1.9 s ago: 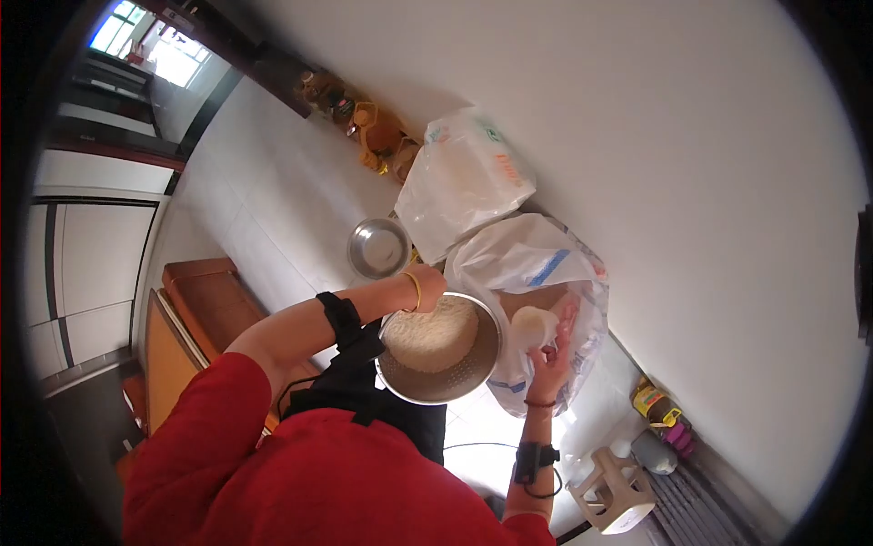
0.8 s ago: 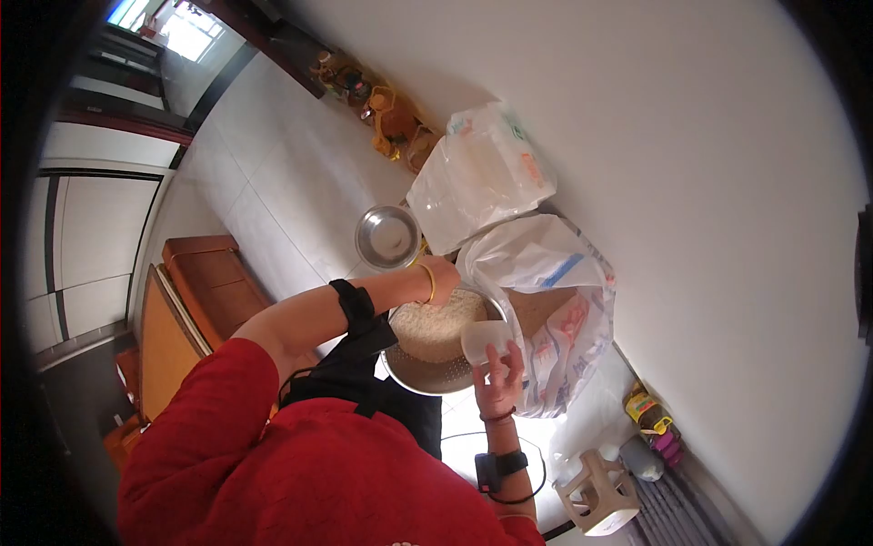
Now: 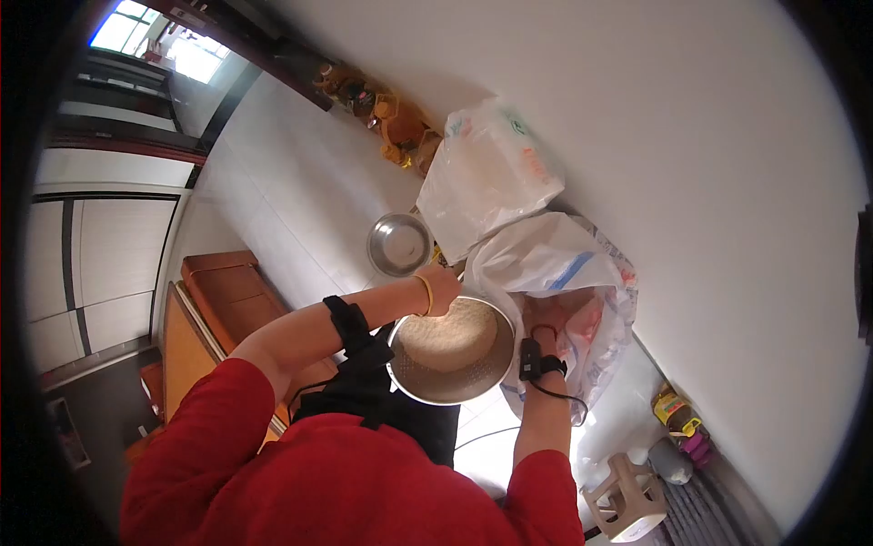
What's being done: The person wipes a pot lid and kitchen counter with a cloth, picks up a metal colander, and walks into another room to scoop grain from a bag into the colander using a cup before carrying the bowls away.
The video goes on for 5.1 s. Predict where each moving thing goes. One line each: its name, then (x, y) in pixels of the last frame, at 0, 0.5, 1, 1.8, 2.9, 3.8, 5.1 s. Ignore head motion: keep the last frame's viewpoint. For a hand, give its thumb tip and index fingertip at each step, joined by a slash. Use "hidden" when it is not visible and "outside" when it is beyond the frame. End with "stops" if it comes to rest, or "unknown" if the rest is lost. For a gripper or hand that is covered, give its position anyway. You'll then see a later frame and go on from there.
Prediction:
metal colander with rice: (450, 349) (453, 348) (446, 349) (325, 328) (268, 346) (216, 292) (145, 170)
small steel bowl: (400, 244) (400, 244) (400, 244) (400, 244) (382, 245) (256, 166) (172, 75)
translucent plastic cup: (535, 335) (556, 326) (529, 349) hidden hidden hidden hidden
white rice sack with blue stripe: (552, 298) (552, 298) (552, 298) (513, 313) (519, 273) hidden hidden
left hand: (440, 302)/(439, 297) (445, 300)/(444, 294) (438, 303)/(437, 296) (284, 306)/(287, 302) (255, 372)/(258, 370) (228, 332)/(231, 335) (138, 192)/(141, 196)
right hand: (533, 309)/(552, 297) (560, 340)/(579, 327) (515, 369)/(537, 355) (470, 293)/(476, 278) (412, 288)/(411, 283) (249, 174)/(252, 175) (178, 72)/(179, 74)

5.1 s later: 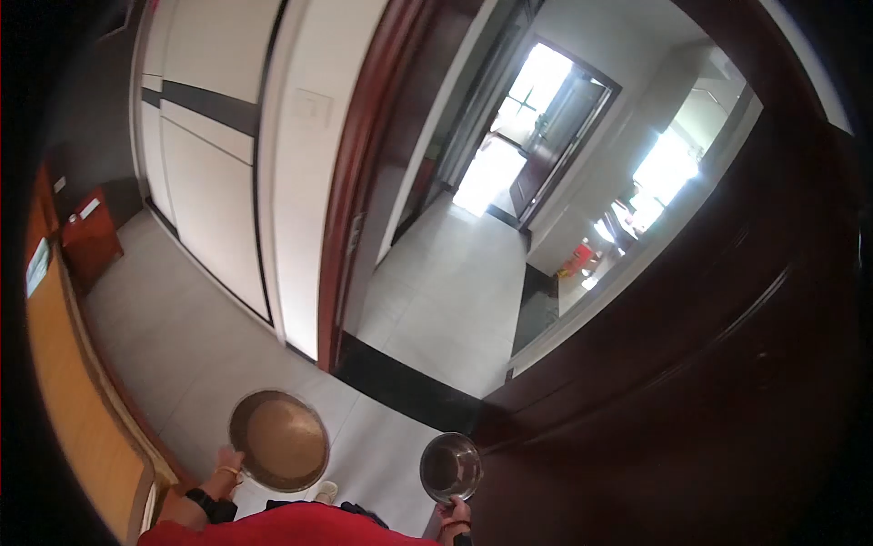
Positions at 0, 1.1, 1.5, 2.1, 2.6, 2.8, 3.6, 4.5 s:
metal colander with rice: (280, 440) (452, 232) (494, 225) (550, 226) (611, 252) (614, 258) (674, 306) (713, 358)
small steel bowl: (452, 468) (533, 283) (560, 275) (608, 282) (638, 308) (655, 308) (687, 342) (722, 386)
left hand: (241, 453)/(236, 453) (434, 229)/(432, 230) (480, 222)/(476, 223) (542, 219)/(538, 219) (602, 247)/(602, 248) (607, 252)/(606, 253) (669, 298)/(668, 299) (711, 350)/(710, 351)
right hand: (454, 495)/(450, 495) (533, 294)/(531, 295) (557, 282)/(555, 283) (602, 286)/(601, 286) (632, 312)/(629, 312) (650, 310)/(648, 311) (682, 342)/(680, 343) (718, 383)/(717, 384)

